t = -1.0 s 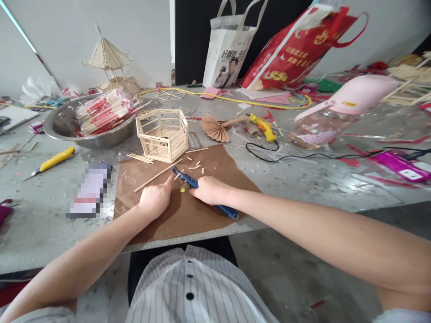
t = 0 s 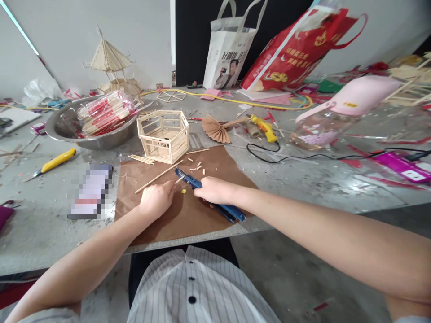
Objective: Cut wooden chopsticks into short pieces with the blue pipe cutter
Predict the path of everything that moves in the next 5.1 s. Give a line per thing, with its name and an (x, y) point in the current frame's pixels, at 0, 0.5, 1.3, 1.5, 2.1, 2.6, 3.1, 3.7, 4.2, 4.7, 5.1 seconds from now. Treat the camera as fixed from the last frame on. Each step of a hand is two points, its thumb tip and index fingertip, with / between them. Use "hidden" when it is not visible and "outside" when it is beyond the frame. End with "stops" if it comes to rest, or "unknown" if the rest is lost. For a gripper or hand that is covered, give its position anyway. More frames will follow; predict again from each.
left hand: (174, 188)/(172, 188) (175, 187)/(169, 191) (173, 189)/(173, 187) (173, 189)/(173, 187) (173, 188)/(173, 188) (172, 187)/(172, 184) (172, 187)/(172, 183) (173, 186)/(172, 181) (172, 186)/(174, 179) (175, 185)/(167, 192) (176, 185)/(169, 193)
right hand: (196, 193)/(203, 202) (197, 193)/(203, 203) (195, 194)/(198, 196) (195, 194)/(198, 195) (195, 193)/(198, 196) (192, 194)/(196, 195) (193, 194)/(195, 195) (193, 194)/(196, 195) (196, 192)/(200, 198) stops

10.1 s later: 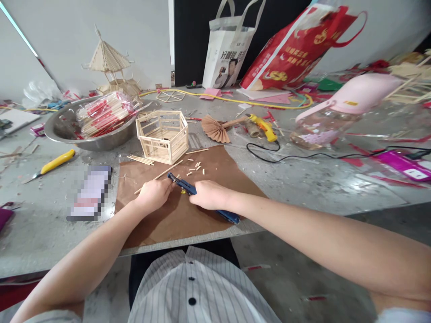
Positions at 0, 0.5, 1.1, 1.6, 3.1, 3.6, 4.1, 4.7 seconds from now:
blue pipe cutter: (202, 197) (201, 197) (199, 197) (198, 197) (209, 185) (231, 153) (225, 155) (222, 158)
left hand: (173, 185)/(168, 189) (174, 185)/(166, 190) (175, 188)/(161, 190) (182, 190)/(166, 165) (171, 186)/(170, 171) (164, 185)/(164, 189) (162, 188)/(162, 190) (186, 167)/(189, 168)
right hand: (193, 198)/(195, 198) (192, 198)/(195, 197) (192, 199)/(193, 196) (188, 198)/(191, 196) (198, 187)/(198, 193) (218, 154)/(229, 150) (212, 158)/(219, 146) (199, 169)/(189, 168)

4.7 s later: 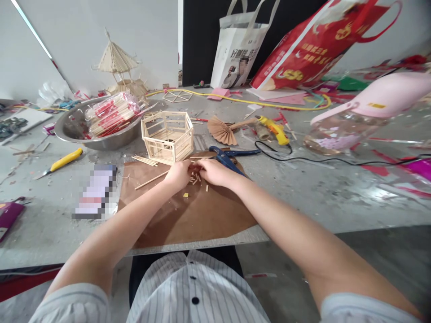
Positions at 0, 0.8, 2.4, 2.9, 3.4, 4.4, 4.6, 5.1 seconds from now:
clear and red chopstick wrapper: (201, 120) (201, 120) hidden (199, 96) (216, 112) (200, 156) (200, 160) (139, 129)
long wooden chopstick: hidden hidden hidden (200, 96) (213, 117) (206, 151) (211, 151) (241, 127)
long wooden chopstick: hidden hidden hidden (200, 96) (214, 118) (207, 152) (212, 152) (241, 129)
left hand: (190, 170)/(193, 171) (163, 176)/(161, 177) (179, 180)/(177, 182) (179, 180)/(177, 182) (180, 173)/(179, 162) (185, 174)/(182, 186) (183, 174)/(180, 185) (128, 145)/(133, 159)
right hand: (203, 172)/(193, 171) (190, 171)/(191, 172) unknown

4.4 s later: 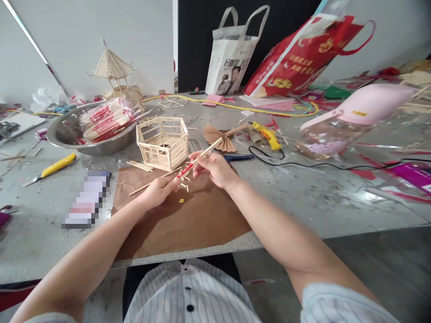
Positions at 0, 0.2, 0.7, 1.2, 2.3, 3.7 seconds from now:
clear and red chopstick wrapper: (194, 162) (195, 166) (132, 136) (248, 257) (300, 268) (300, 268)
long wooden chopstick: (200, 157) (205, 157) (234, 134) (206, 152) (189, 168) (183, 156)
long wooden chopstick: (201, 158) (205, 158) (234, 136) (207, 144) (184, 163) (184, 162)
left hand: (180, 181)/(177, 192) (178, 180)/(175, 192) (121, 151)/(126, 166) (190, 223)/(200, 217) (174, 179)/(169, 188) (169, 175)/(167, 184)
right hand: (199, 157)/(193, 159) (219, 140)/(209, 145) (266, 128)/(253, 135) (230, 134)/(222, 138) (224, 160)/(220, 156) (212, 149)/(213, 148)

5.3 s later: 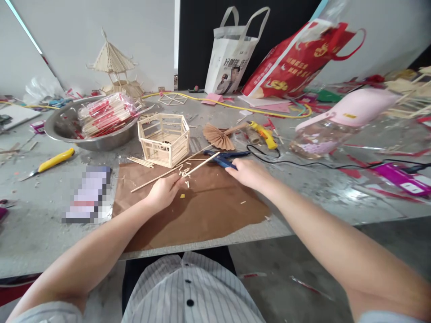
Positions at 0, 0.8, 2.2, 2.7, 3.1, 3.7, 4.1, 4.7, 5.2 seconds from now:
blue pipe cutter: (229, 161) (220, 154) (228, 186) (226, 191) (227, 190) (226, 189) (223, 188) stops
long wooden chopstick: (199, 166) (192, 161) (182, 184) (178, 192) (177, 193) stops
left hand: (184, 180)/(185, 186) (189, 180)/(187, 186) (182, 188)/(179, 198) (181, 197)/(171, 206) (181, 199)/(170, 207) (180, 197)/(171, 204) stops
right hand: (227, 168)/(233, 168) (217, 173)/(207, 167) (222, 192)/(225, 195) (220, 193)/(223, 193) (221, 194)/(224, 195) (221, 198)/(223, 197) (207, 188)/(217, 195) stops

